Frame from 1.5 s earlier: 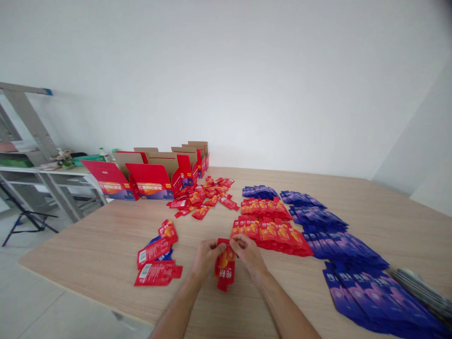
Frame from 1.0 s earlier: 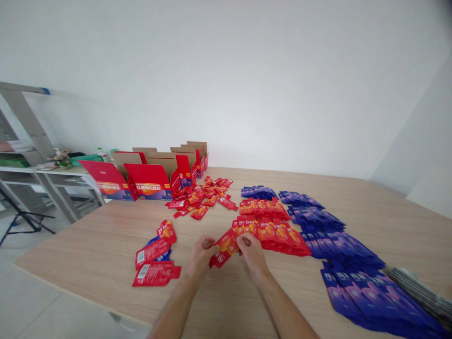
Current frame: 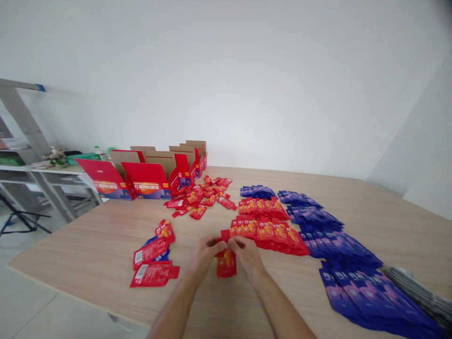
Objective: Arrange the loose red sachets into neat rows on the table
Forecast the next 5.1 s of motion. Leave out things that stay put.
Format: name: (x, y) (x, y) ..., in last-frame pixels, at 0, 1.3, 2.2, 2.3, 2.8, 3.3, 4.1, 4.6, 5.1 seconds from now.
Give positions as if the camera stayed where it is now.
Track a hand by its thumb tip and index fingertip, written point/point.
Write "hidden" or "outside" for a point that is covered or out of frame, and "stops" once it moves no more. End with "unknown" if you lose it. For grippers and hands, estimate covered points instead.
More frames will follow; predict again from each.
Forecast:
small stack of red sachets: (226, 257) (226, 262) (234, 242) (239, 237) (251, 227) (254, 231) (253, 233) (249, 230) (249, 230)
left hand: (226, 244)/(227, 242) (228, 234)/(227, 237) (230, 227)/(225, 224) (236, 234)/(229, 226) (249, 235)/(252, 223) (252, 235)/(253, 224) (249, 239)/(251, 228) (223, 248)/(224, 231) (196, 251)/(198, 234)
right hand: (229, 240)/(228, 245) (223, 248)/(222, 256) (239, 240)/(241, 237) (245, 236)/(247, 232) (262, 237)/(258, 225) (265, 238)/(257, 228) (260, 240)/(257, 230) (248, 246)/(241, 231) (209, 247)/(206, 237)

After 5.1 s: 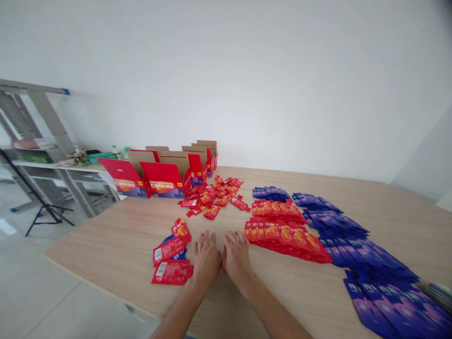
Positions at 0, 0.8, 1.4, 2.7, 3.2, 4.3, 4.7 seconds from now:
red sachet: (169, 249) (169, 249) (184, 246) (205, 240) (207, 242) (209, 233) (207, 228)
red sachet: (172, 272) (172, 272) (177, 270) (202, 266) stops
blue sachet: (176, 250) (176, 250) (180, 240) (200, 242) (197, 238) (194, 236) (194, 231)
left hand: (214, 252)/(214, 235) (189, 251)/(189, 236) (194, 251)/(192, 238) (195, 244)/(203, 235) (197, 239)/(201, 241) (202, 239)/(204, 230) (199, 233)/(201, 218)
right hand: (227, 249)/(223, 238) (202, 249)/(198, 243) (203, 249)/(199, 244) (211, 238)/(208, 234) (215, 230)/(214, 242) (213, 231)/(210, 225) (215, 226)/(213, 219)

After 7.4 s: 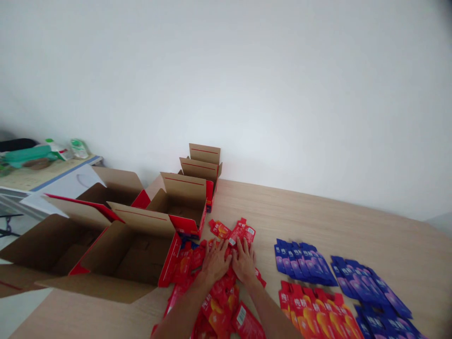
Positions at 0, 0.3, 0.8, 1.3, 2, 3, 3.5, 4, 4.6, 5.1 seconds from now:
blue sachet: (188, 241) (188, 241) (188, 241) (188, 241) (188, 241) (188, 241) (188, 241) (188, 241) (188, 249) (195, 278)
pile of loose red sachets: (219, 282) (214, 297) (210, 308) (201, 328) outside outside outside outside outside outside
left hand: (229, 256)/(228, 240) (225, 273)/(225, 256) (222, 315)/(214, 280) outside/(207, 317) outside outside outside outside (201, 300)/(195, 277) outside
right hand: (235, 251)/(239, 238) (232, 268)/(236, 254) (242, 306)/(247, 288) outside/(233, 332) outside outside (218, 280)/(225, 264) (216, 338)/(221, 314) outside/(220, 338) outside

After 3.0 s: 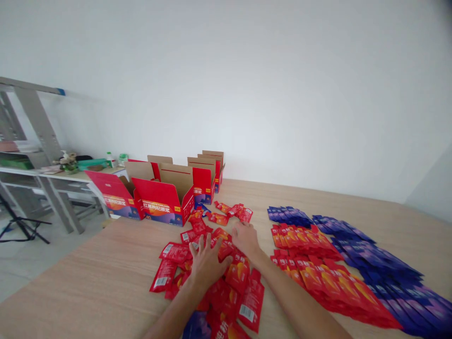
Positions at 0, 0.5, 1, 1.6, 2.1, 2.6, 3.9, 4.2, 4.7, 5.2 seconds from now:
blue sachet: (203, 208) (203, 208) (203, 208) (202, 211) (209, 222) (212, 226) (200, 234) (201, 236) (204, 223) (235, 253)
pile of loose red sachets: (214, 268) (213, 251) (216, 260) (221, 258) (220, 284) (221, 288) (208, 301) (208, 300) (203, 321) (203, 321)
left hand: (230, 258)/(221, 239) (226, 252)/(220, 241) (218, 239)/(216, 233) (215, 219)/(210, 214) (214, 234)/(209, 234) (219, 236)/(214, 228) (197, 239)/(195, 234) (196, 238)/(198, 232) (195, 224)/(198, 221) (227, 249)/(229, 246)
right hand: (235, 228)/(235, 227) (226, 210)/(230, 207) (226, 231)/(229, 227) (227, 240)/(229, 235) (227, 252)/(229, 248) (235, 251)/(237, 241) (215, 252)/(218, 243) (222, 255)/(222, 247) (226, 258)/(224, 249) (242, 265)/(238, 268)

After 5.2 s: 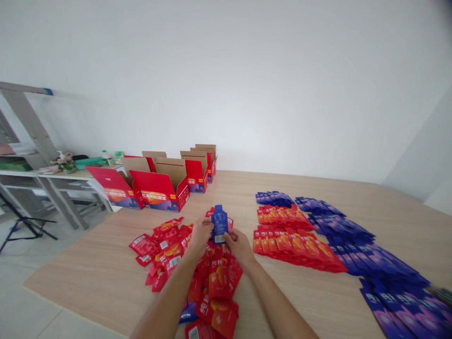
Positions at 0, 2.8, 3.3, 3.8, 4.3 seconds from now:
blue sachet: (189, 312) hidden (209, 248) (222, 230) (225, 238)
blue sachet: (220, 225) (245, 273) stops
right hand: (224, 232)/(222, 236) (221, 270)/(211, 271) (222, 263)/(215, 263) (224, 246)/(220, 247) (229, 261)/(221, 253)

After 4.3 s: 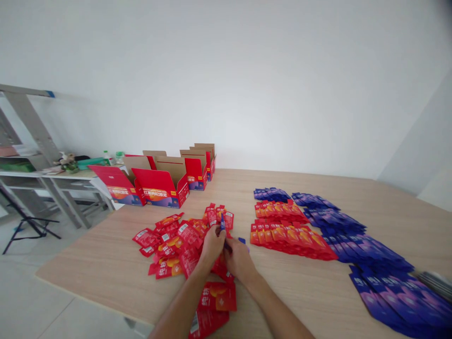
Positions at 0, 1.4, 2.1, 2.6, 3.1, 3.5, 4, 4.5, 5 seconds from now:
blue sachet: (222, 229) (231, 243) (236, 261) (259, 278) (309, 277) (362, 281) (428, 305) (434, 310) (427, 305)
blue sachet: (241, 249) (243, 243) (252, 261) (279, 285) (333, 287) (389, 288) outside outside outside
left hand: (226, 230)/(225, 229) (240, 246)/(236, 238) (240, 242)/(239, 245) (264, 272)/(261, 270) (320, 288)/(303, 268) (380, 306)/(362, 278) outside/(418, 288) outside/(428, 294) (442, 326)/(414, 289)
right hand: (227, 249)/(219, 242) (244, 268)/(234, 254) (251, 257)/(250, 248) (275, 276)/(270, 265) (334, 277)/(329, 271) (383, 294)/(372, 274) outside/(441, 295) outside outside

